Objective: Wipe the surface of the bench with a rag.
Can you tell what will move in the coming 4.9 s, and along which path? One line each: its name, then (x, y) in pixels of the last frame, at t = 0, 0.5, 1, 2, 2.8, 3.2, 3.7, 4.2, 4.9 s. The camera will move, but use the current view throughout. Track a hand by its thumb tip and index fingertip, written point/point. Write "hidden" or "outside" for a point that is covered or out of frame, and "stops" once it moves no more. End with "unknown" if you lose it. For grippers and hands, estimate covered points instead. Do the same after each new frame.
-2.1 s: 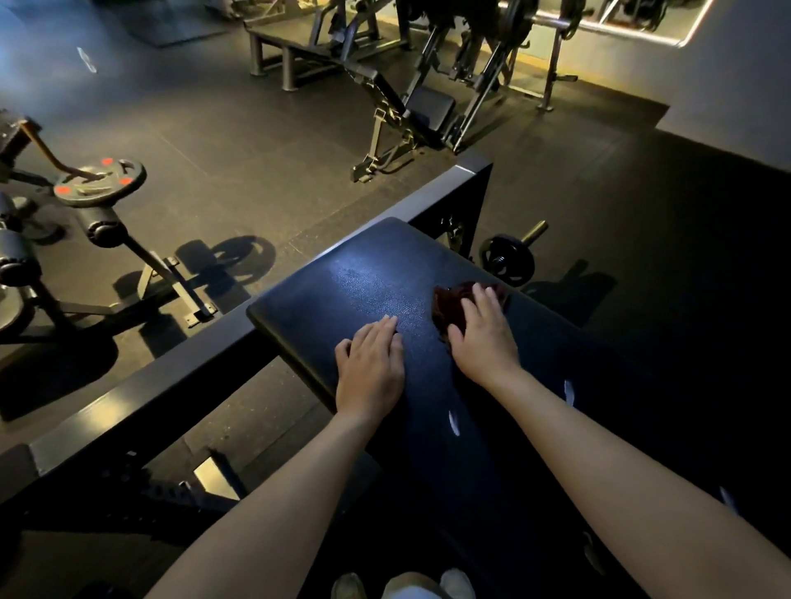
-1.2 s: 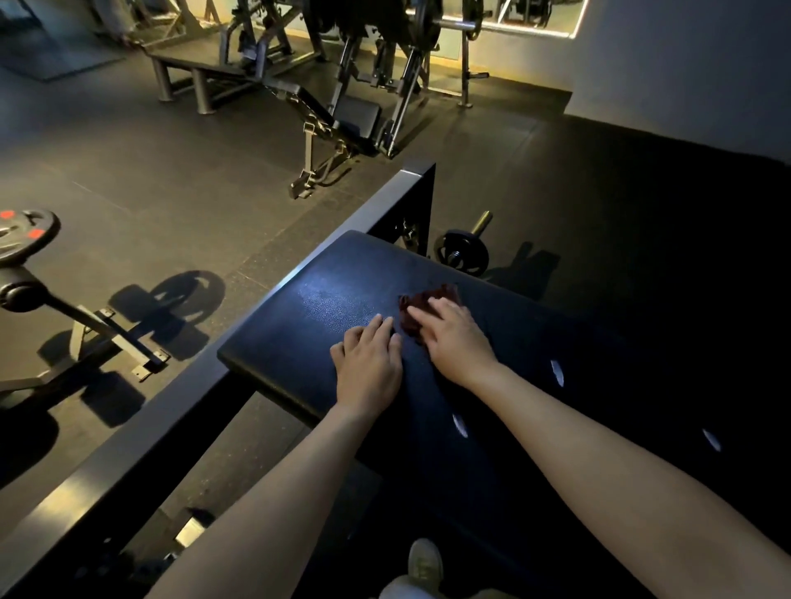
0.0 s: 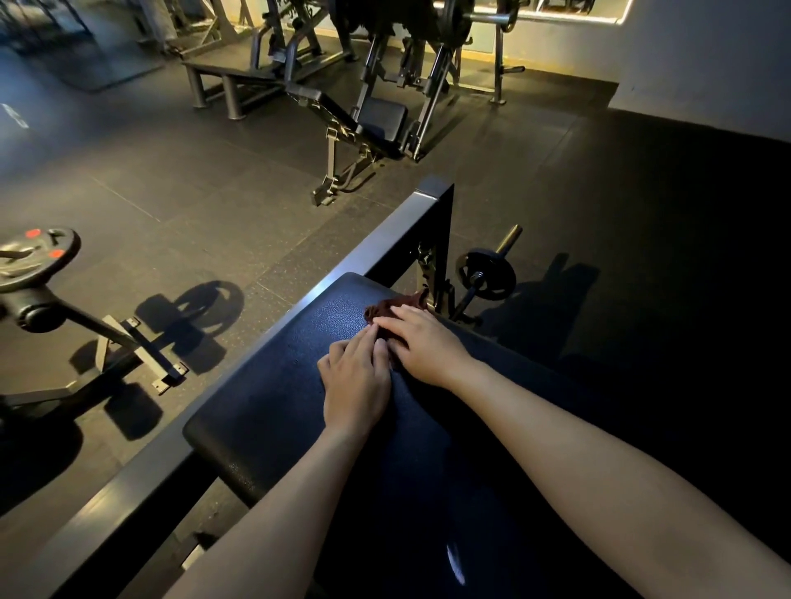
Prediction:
dark red rag: (395, 309) (427, 332) (478, 353) (376, 369) (398, 412) (384, 491) (335, 560) (346, 568) (342, 545)
left hand: (378, 342)/(375, 324) (401, 361)/(398, 344) (422, 408)/(418, 379) (343, 402)/(336, 377) (304, 492)/(307, 458) (303, 556)/(310, 514) (338, 582)/(324, 520) (314, 557)/(314, 509) (344, 571)/(350, 533)
right hand: (389, 338)/(378, 317) (423, 358)/(416, 331) (466, 374)/(462, 344) (361, 407)/(351, 382) (374, 444)/(373, 415) (369, 530)/(364, 496) outside/(348, 548) outside/(366, 585) outside

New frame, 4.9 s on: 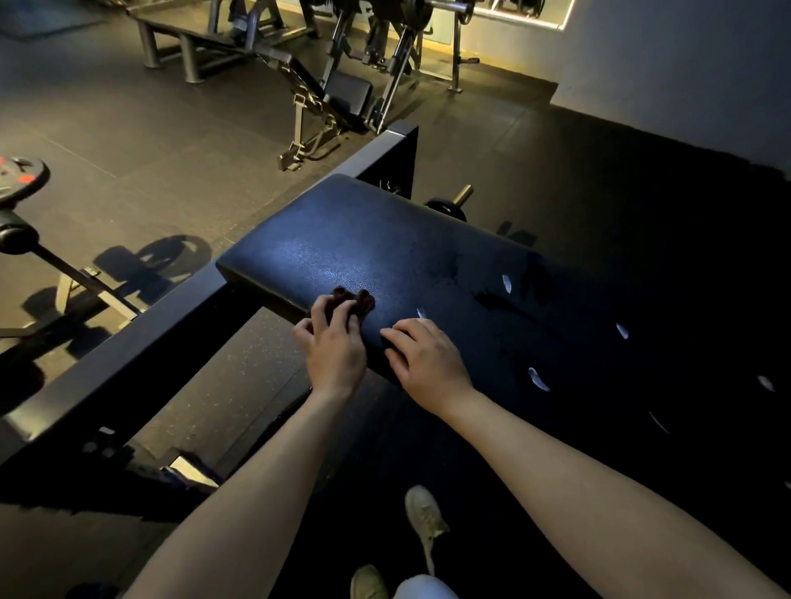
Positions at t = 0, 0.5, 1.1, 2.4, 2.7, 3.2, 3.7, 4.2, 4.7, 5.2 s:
dark red rag: (350, 305) (358, 313) (407, 342) (428, 344) (439, 327) (439, 295) (424, 305) (419, 336) (417, 323) (417, 324)
left hand: (352, 316)/(354, 302) (357, 321)/(361, 307) (403, 357)/(404, 334) (426, 363)/(408, 335) (426, 339)/(410, 316) (413, 351)/(395, 326) stops
right hand: (391, 352)/(388, 331) (403, 366)/(402, 354) (441, 375)/(435, 355) (453, 365)/(437, 351) (452, 347)/(438, 322) (446, 307)/(437, 289) (439, 314)/(424, 308) (440, 357)/(426, 352) (433, 350)/(414, 336) (433, 344)/(416, 334)

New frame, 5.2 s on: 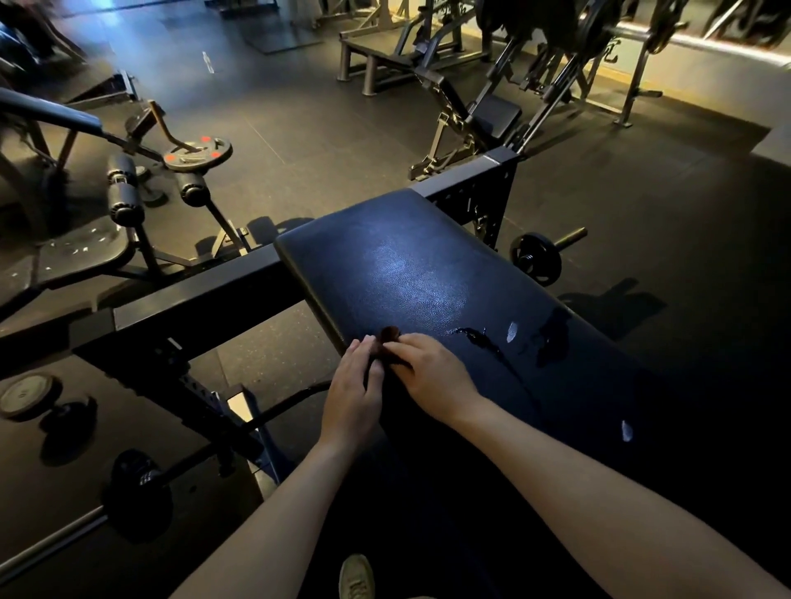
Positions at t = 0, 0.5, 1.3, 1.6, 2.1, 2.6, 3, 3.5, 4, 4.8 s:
dark red rag: (388, 338) (391, 336) (422, 314) (378, 350) (396, 327) (413, 324) (451, 316) (479, 310) (478, 316) (510, 308)
left hand: (373, 362)/(371, 337) (371, 357)/(369, 337) (367, 358)/(369, 338) (361, 357)/(367, 338) (373, 349)/(375, 332) (398, 333)/(401, 317) (420, 329)/(419, 313) (453, 317)/(454, 302) (457, 320)/(457, 307) (460, 325)/(459, 308)
right hand: (394, 363)/(386, 348) (390, 358)/(385, 344) (414, 331)/(418, 308) (382, 383)/(370, 359) (388, 359)/(383, 333) (411, 352)/(412, 331) (445, 338)/(450, 314) (472, 330)/(479, 309) (468, 339)/(474, 320) (502, 326)/(507, 304)

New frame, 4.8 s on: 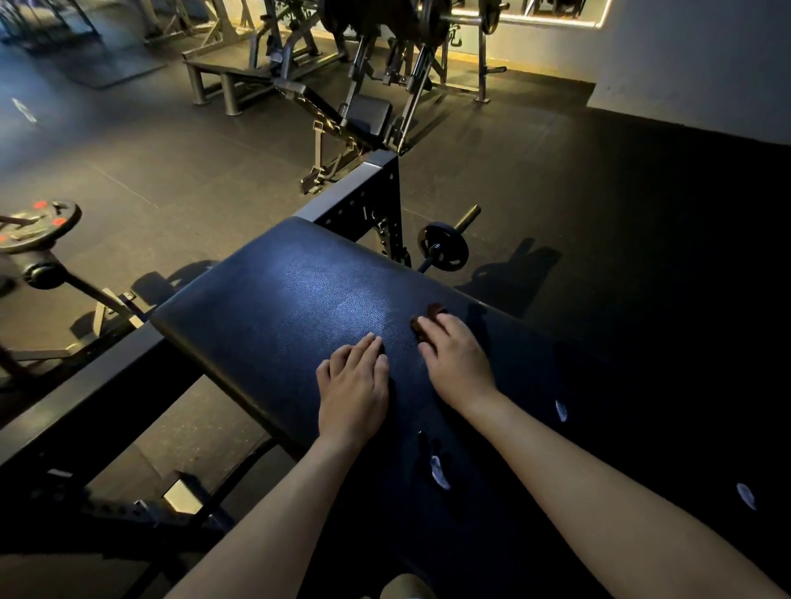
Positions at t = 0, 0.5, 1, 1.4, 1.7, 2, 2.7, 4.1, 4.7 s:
dark red rag: (428, 321) (386, 316) (382, 292) (385, 276) (388, 277) (411, 273) (410, 300) (426, 332) (376, 348)
left hand: (381, 358)/(378, 336) (374, 332)/(370, 317) (370, 306)/(370, 296) (373, 294)/(374, 284) (380, 293)/(378, 283) (388, 298)/(388, 289) (392, 309)/(392, 300) (375, 377)/(373, 357) (341, 387)/(340, 368)
right hand: (425, 342)/(424, 317) (386, 344)/(378, 325) (385, 314)/(379, 296) (389, 295)/(382, 280) (391, 286)/(389, 272) (415, 284)/(413, 272) (408, 324)/(402, 309) (426, 349)/(422, 325) (380, 369)/(375, 349)

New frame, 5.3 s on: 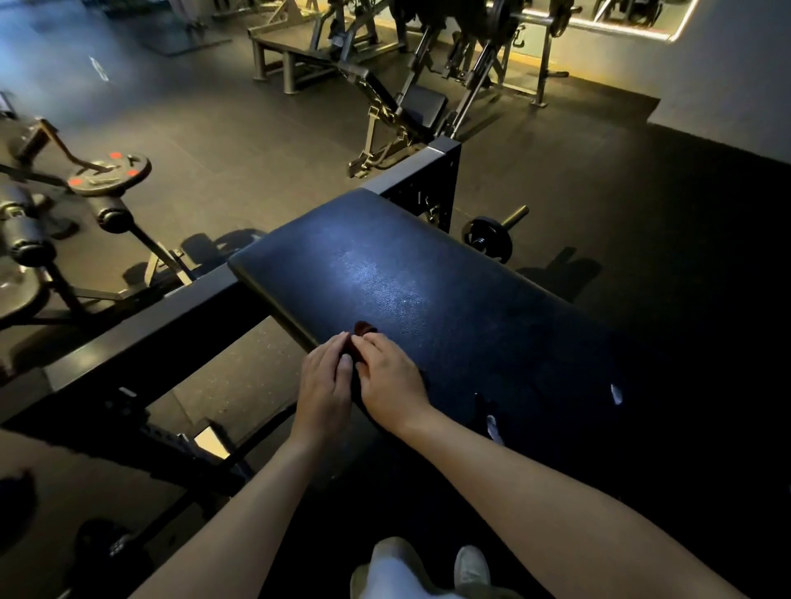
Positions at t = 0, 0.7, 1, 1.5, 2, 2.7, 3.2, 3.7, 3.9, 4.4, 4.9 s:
dark red rag: (362, 332) (310, 339) (320, 329) (366, 370) (399, 390) (419, 416) (411, 412) (439, 445) (428, 428) (452, 455) (476, 475)
left hand: (345, 358)/(345, 339) (314, 358)/(305, 331) (323, 344)/(309, 320) (359, 391)/(356, 369) (394, 409)/(390, 389) (422, 443)/(411, 417) (415, 433)/(401, 409) (430, 463)/(417, 437) (434, 445)/(416, 421) (442, 479)/(426, 450) (472, 496)/(457, 462)
right hand: (360, 361)/(353, 337) (310, 355)/(304, 337) (350, 394)/(350, 374) (382, 415)/(378, 397) (438, 454)/(426, 429) (476, 475)/(458, 450) (465, 471)/(456, 451) (482, 489)/(472, 461) (481, 486)/(470, 460) (502, 504)/(491, 472) (513, 520)/(494, 477)

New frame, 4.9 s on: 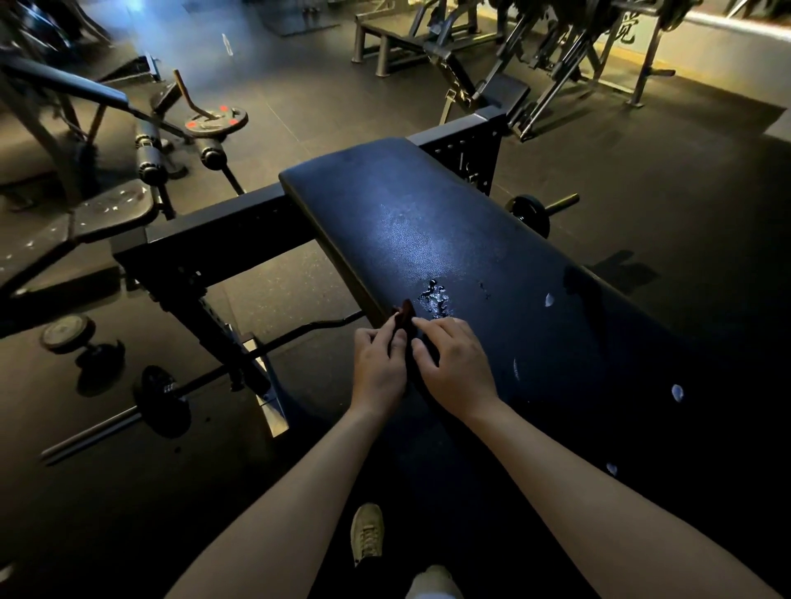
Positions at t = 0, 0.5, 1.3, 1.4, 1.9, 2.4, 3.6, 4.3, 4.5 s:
dark red rag: (404, 316) (430, 288) (443, 270) (441, 270) (446, 274) (445, 277) (425, 290) (419, 291) (466, 271)
left hand: (398, 332)/(397, 313) (403, 296)/(408, 282) (381, 308)/(383, 296) (382, 309)/(384, 297) (385, 315)/(383, 298) (394, 331)/(388, 310) (393, 322)/(393, 303) (402, 309)/(400, 300) (433, 309)/(424, 294)
right hand: (417, 341)/(418, 322) (433, 307)/(428, 280) (438, 288)/(435, 277) (431, 291)/(432, 279) (448, 295)/(442, 287) (447, 299)/(441, 285) (418, 320)/(408, 305) (416, 321)/(403, 304) (471, 292)/(461, 274)

